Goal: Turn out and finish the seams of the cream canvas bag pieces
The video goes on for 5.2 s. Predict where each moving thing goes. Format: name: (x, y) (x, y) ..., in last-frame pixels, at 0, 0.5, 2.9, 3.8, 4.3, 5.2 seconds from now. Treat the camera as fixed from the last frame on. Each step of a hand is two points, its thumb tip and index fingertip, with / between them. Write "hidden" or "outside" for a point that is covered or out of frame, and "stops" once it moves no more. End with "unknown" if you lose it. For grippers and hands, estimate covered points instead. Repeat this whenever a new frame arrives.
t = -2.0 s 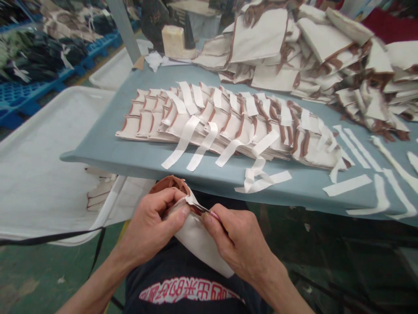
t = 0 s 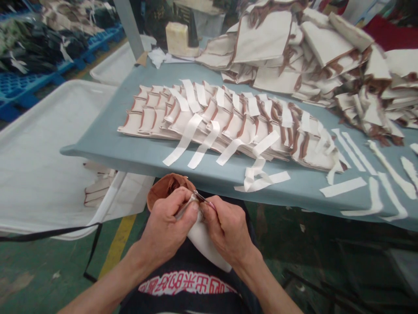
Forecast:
cream canvas bag piece with brown lining: (195, 222) (189, 217) (207, 206) (179, 220) (176, 223) (188, 223)
pink thread snips: (206, 201) (203, 201) (302, 171) (306, 180) stops
left hand: (193, 202)/(196, 215) (191, 204)/(193, 217) (217, 202)/(216, 212) (171, 195)/(165, 215) (171, 202)/(168, 219) (182, 195)/(181, 216)
right hand: (205, 201)/(202, 218) (203, 204)/(200, 222) (299, 175)/(305, 174) (178, 198)/(182, 205) (179, 202)/(185, 208) (187, 197)/(193, 203)

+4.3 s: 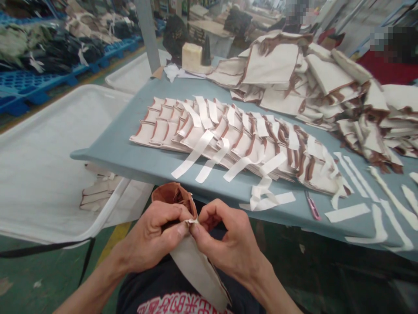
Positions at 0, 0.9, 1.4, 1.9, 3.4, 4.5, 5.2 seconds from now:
cream canvas bag piece with brown lining: (191, 246) (220, 253) (221, 258) (200, 263) (230, 273) (209, 279) (202, 228)
left hand: (187, 223)/(183, 241) (199, 217)/(196, 238) (209, 213)/(197, 235) (188, 221)/(183, 243) (206, 241)/(181, 258) (197, 247)/(178, 262) (189, 223)/(179, 242)
right hand: (194, 223)/(200, 229) (203, 218)/(208, 225) (199, 215)/(208, 214) (188, 234)/(194, 242) (211, 234)/(214, 249) (200, 248)/(212, 259) (201, 228)/(201, 233)

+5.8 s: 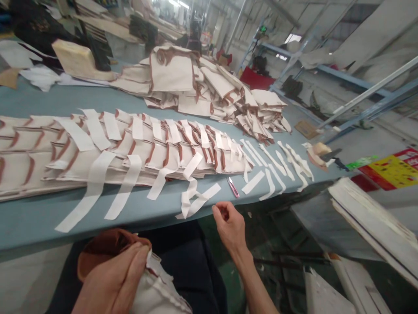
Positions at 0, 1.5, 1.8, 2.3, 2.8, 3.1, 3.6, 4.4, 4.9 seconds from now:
cream canvas bag piece with brown lining: (140, 281) (192, 219) (192, 219) (192, 219) (192, 219) (192, 219) (192, 219) (167, 240) (140, 291)
curled white binding strip: (189, 201) (194, 195) (196, 192) (194, 197) (192, 194) (191, 196) (189, 198) (155, 221) (144, 237)
long white binding strip: (203, 199) (203, 199) (203, 199) (203, 199) (204, 194) (208, 195) (213, 190) stops
white binding strip: (190, 168) (190, 168) (190, 168) (190, 168) (190, 168) (190, 168) (190, 168) (188, 176) (192, 177)
left hand: (144, 255)/(149, 260) (184, 197)/(179, 195) (191, 193)/(190, 188) (186, 192)/(185, 190) (186, 192)/(186, 190) (183, 194)/(185, 193) (182, 198)/(185, 197) (151, 212)/(147, 212) (139, 224)/(134, 226)
right hand: (214, 206)/(214, 209) (202, 186)/(198, 188) (199, 188)/(194, 189) (209, 199)/(209, 206) (211, 193)/(209, 197) (214, 190)/(218, 190) (193, 186)/(194, 193) (193, 187)/(191, 187) (195, 188)/(194, 191)

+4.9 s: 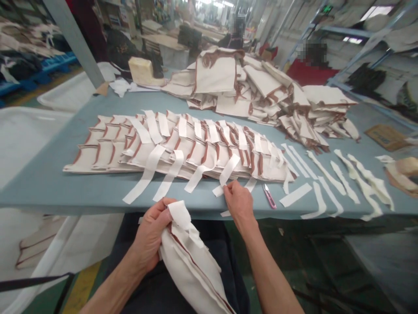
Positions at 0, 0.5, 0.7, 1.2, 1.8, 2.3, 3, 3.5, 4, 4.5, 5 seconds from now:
cream canvas bag piece with brown lining: (188, 266) (181, 273) (177, 277) (169, 287) (158, 298) (147, 284) (160, 269) (154, 279) (152, 281) (145, 277) (153, 271)
curled white binding strip: (184, 222) (180, 224) (179, 225) (184, 243) (188, 225) (172, 242) (193, 253) (178, 255) (171, 259) (163, 254) (179, 245)
right hand: (227, 187)/(225, 190) (228, 190)/(227, 193) (227, 190)/(230, 194) (196, 220)/(191, 209) (196, 205)/(186, 214) (167, 241)/(166, 250) (191, 251)/(193, 273) (175, 256)/(178, 275) (175, 254)/(176, 275) (164, 246)/(166, 264) (180, 238)/(183, 254)

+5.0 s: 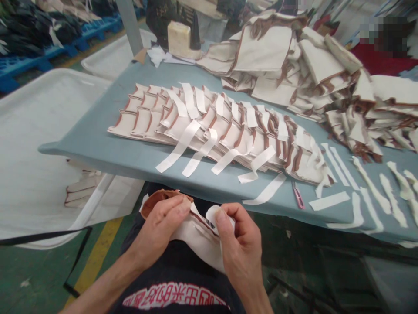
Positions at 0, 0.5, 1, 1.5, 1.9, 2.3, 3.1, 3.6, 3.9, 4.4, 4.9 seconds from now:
cream canvas bag piece with brown lining: (193, 232) (191, 227) (186, 225) (182, 224) (179, 225) (181, 224) (188, 229) (191, 233) (182, 226) (191, 239) (180, 260)
curled white binding strip: (213, 216) (209, 222) (199, 220) (198, 219) (196, 217) (199, 215) (199, 217) (198, 229) (192, 240) (199, 240) (199, 270)
right hand: (216, 210)/(214, 225) (212, 216)/(210, 231) (199, 213)/(200, 228) (195, 211)/(199, 224) (192, 211)/(195, 219) (191, 209)/(199, 216) (187, 213)/(196, 218) (184, 209)/(192, 219) (193, 210)/(190, 226) (205, 202)/(196, 222) (178, 229)/(187, 214)

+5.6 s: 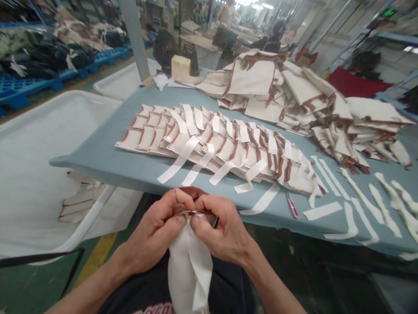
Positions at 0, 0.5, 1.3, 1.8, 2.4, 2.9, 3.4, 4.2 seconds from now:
curled white binding strip: (200, 263) (200, 261) (206, 267) (204, 277) (204, 275) stops
left hand: (188, 217)/(187, 218) (190, 217)/(185, 217) (196, 219)/(192, 221) (197, 230)/(194, 241) (201, 219)/(179, 241) (201, 212)/(177, 241) (203, 222)/(174, 241) (199, 231)/(189, 241)
right hand: (194, 220)/(201, 226) (193, 221)/(199, 223) (208, 228)/(209, 229) (205, 235)/(206, 242) (210, 240)/(212, 242) (206, 236)/(209, 240) (205, 237)/(213, 243) (210, 219)/(208, 228)

